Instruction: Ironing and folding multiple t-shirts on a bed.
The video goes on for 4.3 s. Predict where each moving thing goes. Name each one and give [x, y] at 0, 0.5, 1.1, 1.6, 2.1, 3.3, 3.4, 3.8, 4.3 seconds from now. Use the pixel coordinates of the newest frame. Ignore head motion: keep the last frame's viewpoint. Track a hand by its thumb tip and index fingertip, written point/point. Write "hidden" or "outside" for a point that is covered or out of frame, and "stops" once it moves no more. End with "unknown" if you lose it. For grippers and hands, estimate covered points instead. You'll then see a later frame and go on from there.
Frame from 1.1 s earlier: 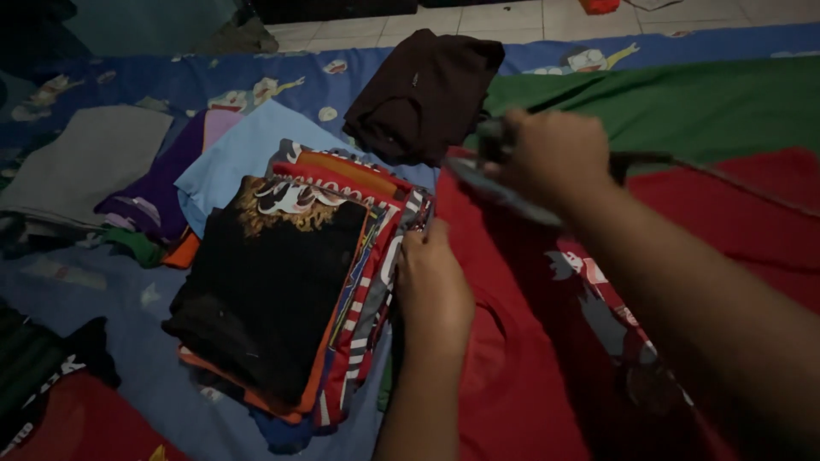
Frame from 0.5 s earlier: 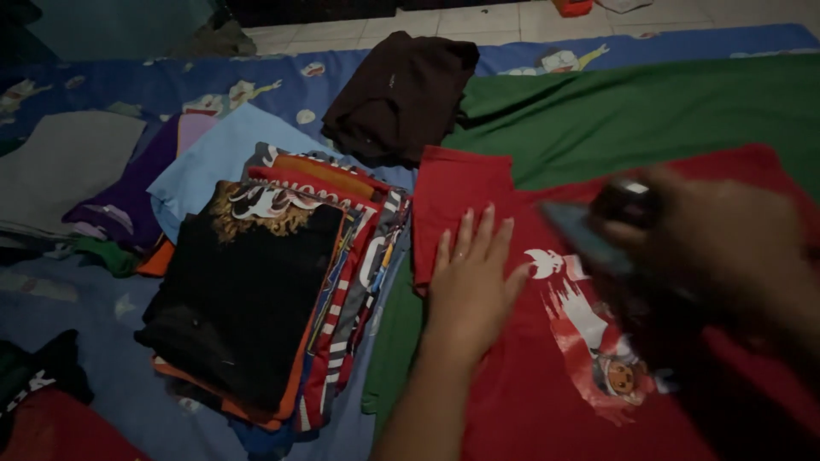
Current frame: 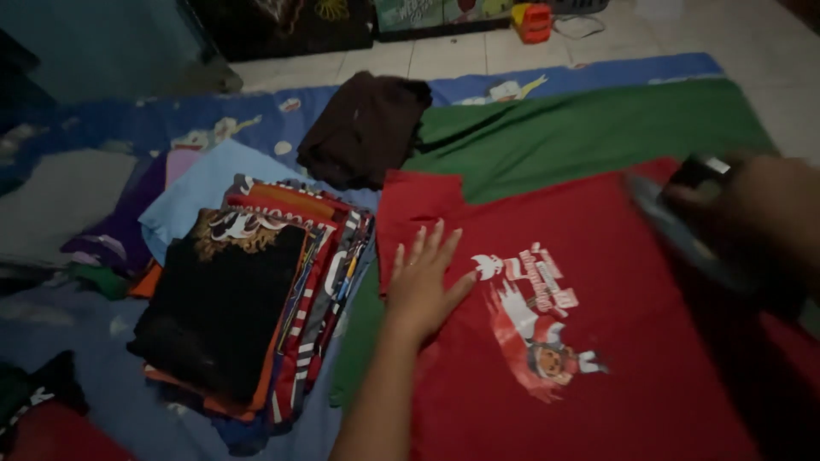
clothes iron: [702, 230] outside outside outside [799, 328] outside stops
red t-shirt with cartoon and flag print: [570, 327] [570, 327] [570, 327] [570, 327] [570, 327] [565, 344] [583, 344] [613, 350] outside
left hand: [476, 277]/[455, 227] [405, 294]/[398, 274] [404, 398]/[370, 361] [398, 407]/[372, 371] [398, 405]/[381, 363] [385, 320]/[394, 279] [379, 323]/[389, 291] [355, 285]/[361, 245] outside
right hand: [745, 255]/[760, 233] [644, 363]/[629, 304] [515, 332]/[535, 296] [507, 376]/[508, 328] [692, 261]/[740, 249] [606, 233]/[585, 215] [656, 239]/[624, 205] [787, 223]/[777, 202] outside

